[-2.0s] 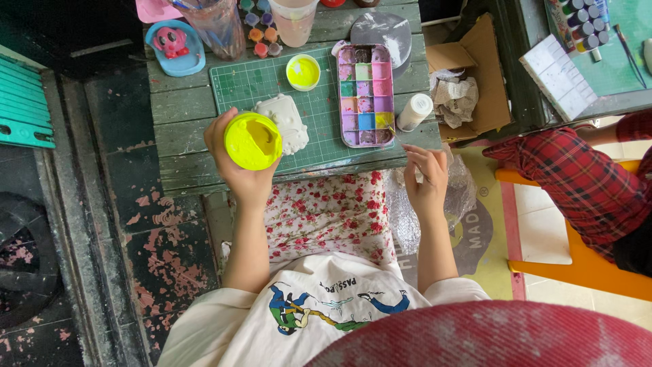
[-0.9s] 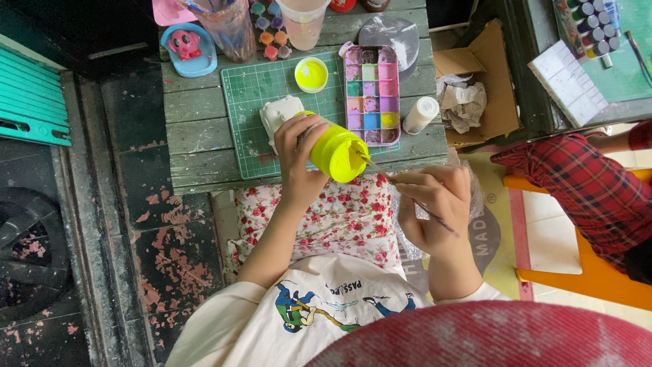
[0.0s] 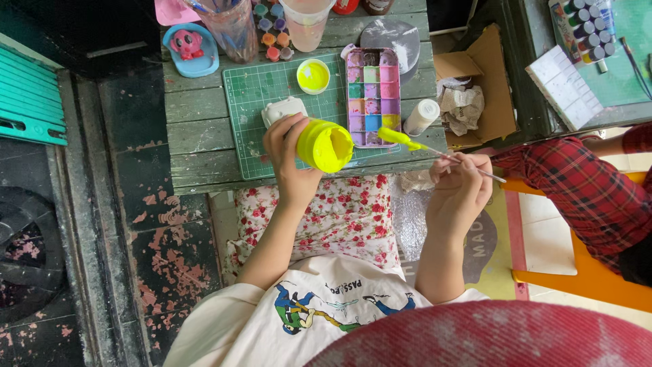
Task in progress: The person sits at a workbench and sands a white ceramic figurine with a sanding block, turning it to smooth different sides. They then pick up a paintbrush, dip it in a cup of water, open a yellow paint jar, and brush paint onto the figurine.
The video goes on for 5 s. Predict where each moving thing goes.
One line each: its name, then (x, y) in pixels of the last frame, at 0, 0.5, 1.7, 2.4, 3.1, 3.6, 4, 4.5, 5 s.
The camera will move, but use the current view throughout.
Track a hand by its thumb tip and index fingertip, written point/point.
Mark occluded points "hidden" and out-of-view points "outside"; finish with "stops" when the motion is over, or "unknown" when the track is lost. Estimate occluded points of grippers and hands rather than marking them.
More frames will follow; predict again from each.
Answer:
neon yellow paint jar: (322, 145) (313, 146) (282, 148) (188, 126) (189, 119) stops
thin paintbrush with yellow-coated tip: (440, 154) (423, 140) (414, 152) (411, 146) (404, 151) (406, 155) (412, 155) stops
left hand: (330, 150)/(307, 122) (324, 149)/(297, 122) (300, 150)/(263, 125) (219, 125)/(167, 118) (228, 130)/(152, 129) (343, 173)/(341, 161) (361, 137)/(357, 114) stops
right hand: (468, 162)/(463, 162) (431, 145)/(433, 145) (417, 163)/(420, 158) (418, 161)/(415, 154) (407, 167)/(405, 159) (411, 169)/(405, 159) (416, 165)/(415, 154) (419, 164)/(420, 159) (410, 164)/(408, 153)

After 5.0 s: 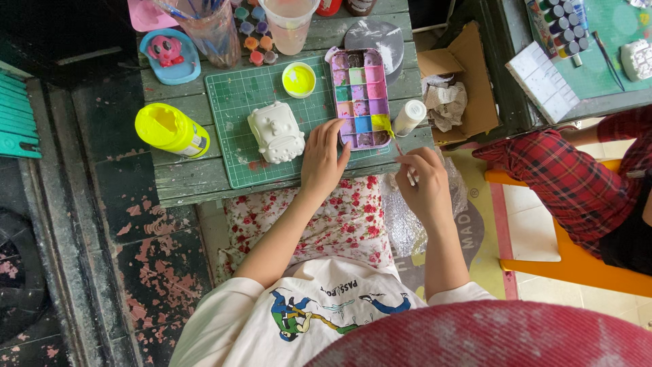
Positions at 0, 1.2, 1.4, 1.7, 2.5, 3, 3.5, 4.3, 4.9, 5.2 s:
neon yellow paint jar: (172, 131) (172, 131) (172, 131) (172, 131) (172, 131) (172, 131) (172, 131) (172, 131) (172, 131) (182, 141)
thin paintbrush with yellow-coated tip: (401, 154) (407, 153) (414, 152) (401, 149) (401, 152) (406, 157) (403, 160) (414, 140) (414, 136) (426, 143)
left hand: (349, 142)/(341, 119) (348, 143)/(340, 121) (348, 143)/(340, 121) (348, 144)/(339, 121) (348, 144)/(338, 122) (347, 145)/(338, 122) (343, 147)/(337, 124) (333, 157)/(326, 135) (191, 145)/(113, 126) (206, 146)/(162, 130)
right hand: (401, 168)/(398, 157) (423, 154)/(414, 159) (430, 153)/(419, 157) (412, 152)/(404, 155) (409, 162)/(407, 161) (417, 169)/(414, 168) (411, 171)/(410, 167) (433, 141)/(428, 141) (449, 141)/(447, 148) (474, 161)/(467, 163)

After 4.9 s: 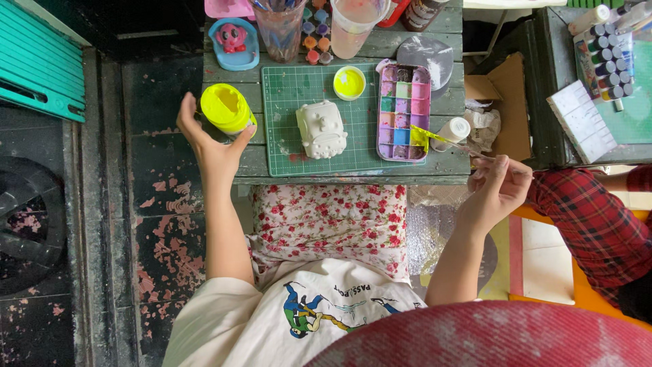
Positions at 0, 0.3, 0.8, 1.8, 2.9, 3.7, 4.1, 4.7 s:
neon yellow paint jar: (228, 111) (240, 123) (356, 164) (314, 154) (256, 130) (232, 106) (232, 103) (239, 106)
thin paintbrush with yellow-coated tip: (468, 150) (478, 158) (442, 204) (487, 168) (463, 160) (452, 155) (451, 157) (443, 170)
left hand: (252, 127)/(190, 98) (266, 129)/(233, 108) (364, 158)/(357, 133) (335, 151)/(314, 126) (286, 130)/(247, 114) (265, 106)/(211, 98) (265, 107)/(208, 98) (277, 143)/(241, 144)
right hand: (504, 159)/(500, 166) (526, 182)/(518, 183) (478, 223)/(480, 217) (532, 185)/(523, 187) (477, 169)/(476, 166) (469, 163)/(468, 166) (463, 163)/(463, 170) (451, 190)/(450, 185)

